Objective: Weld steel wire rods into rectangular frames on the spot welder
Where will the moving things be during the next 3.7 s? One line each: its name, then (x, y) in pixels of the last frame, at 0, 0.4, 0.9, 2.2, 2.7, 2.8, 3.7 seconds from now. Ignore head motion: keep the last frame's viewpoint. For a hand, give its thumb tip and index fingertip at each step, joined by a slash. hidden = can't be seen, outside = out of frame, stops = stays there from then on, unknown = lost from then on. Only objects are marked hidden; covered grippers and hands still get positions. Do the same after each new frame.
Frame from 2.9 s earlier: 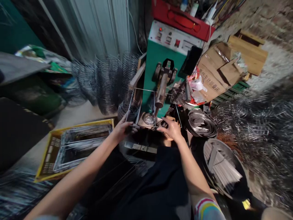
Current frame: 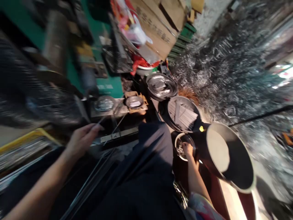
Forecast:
rectangular wire frame: (110, 119) (106, 118) (107, 108) (73, 105) (71, 102) (69, 104) (68, 108)
small metal piece: hidden hidden (149, 113) (79, 106) (76, 102) (75, 103) hidden
left hand: (101, 127)/(104, 129) (96, 126)/(97, 132) (108, 118)/(106, 121) (52, 131)/(61, 136) (50, 126)/(60, 132) (51, 126)/(59, 133) (66, 120)/(74, 125)
right hand: (183, 143)/(182, 145) (186, 142)/(184, 142) (153, 111)/(152, 113) (77, 107)/(86, 113) (74, 103)/(84, 109) (73, 102)/(83, 108) (83, 98)/(94, 105)

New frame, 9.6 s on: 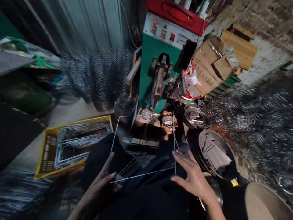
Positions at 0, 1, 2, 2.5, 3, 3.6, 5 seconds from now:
rectangular wire frame: (144, 145) (154, 146) (152, 146) (153, 144) (153, 143) (153, 141) (149, 94)
straight steel wire rod: (177, 145) (155, 146) (153, 146) (153, 144) (153, 143) (154, 141) (150, 94)
left hand: (119, 175)/(116, 157) (127, 173)/(121, 157) (123, 176)/(119, 158) (125, 174)/(122, 156) (125, 173)/(120, 155) (124, 170)/(119, 154) (132, 108)/(129, 100)
right hand: (173, 178)/(171, 154) (157, 181)/(152, 159) (154, 183)/(149, 159) (155, 181)/(151, 157) (155, 179)/(151, 156) (156, 178)/(151, 155) (155, 110)/(157, 104)

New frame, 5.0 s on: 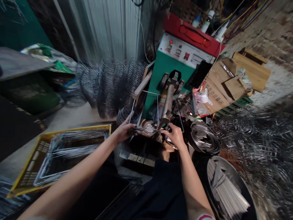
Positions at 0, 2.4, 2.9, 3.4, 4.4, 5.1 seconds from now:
rectangular wire frame: (157, 112) (155, 147) (157, 150) (158, 147) (154, 137) (154, 133)
small metal piece: hidden hidden outside (193, 181) (157, 139) (159, 133)
left hand: (136, 127)/(134, 115) (143, 151)/(140, 153) (149, 153)/(147, 155) (145, 154)/(144, 156) (139, 149)/(139, 152) (141, 143)/(142, 146)
right hand: (162, 131)/(165, 124) outside outside (194, 184)/(192, 187) (157, 138)/(158, 144) (158, 133)/(159, 139)

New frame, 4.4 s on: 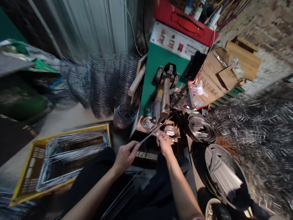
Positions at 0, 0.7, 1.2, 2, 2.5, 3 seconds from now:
rectangular wire frame: (153, 131) (153, 127) (158, 126) (141, 138) (54, 161) hidden
small metal piece: (157, 133) (158, 127) (161, 127) hidden hidden hidden
left hand: (140, 144)/(141, 147) (141, 139)/(142, 142) (146, 136)/(146, 140) (139, 143)/(139, 146) (12, 159)/(27, 158) unknown
right hand: (157, 133)/(158, 138) (157, 128)/(159, 133) (161, 127)/(162, 132) (154, 169)/(156, 173) (150, 183)/(152, 185) (155, 181)/(155, 181)

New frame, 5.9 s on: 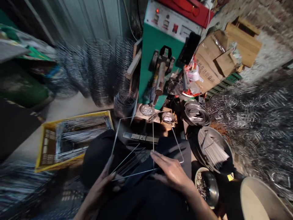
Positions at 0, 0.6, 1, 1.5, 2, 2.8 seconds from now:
rectangular wire frame: (147, 145) (154, 140) (151, 140) (156, 143) (152, 138) (153, 136)
straight steel wire rod: (153, 141) (167, 142) (169, 142) (143, 147) (154, 138) (155, 135)
left hand: (120, 173)/(112, 157) (129, 165)/(122, 150) (127, 166)/(118, 151) (128, 168)/(121, 154) (125, 168)/(117, 152) (126, 165)/(118, 151)
right hand: (156, 176)/(151, 152) (167, 167)/(165, 147) (165, 160)/(167, 142) (151, 181)/(146, 156) (158, 172)/(152, 152) (159, 169)/(153, 149)

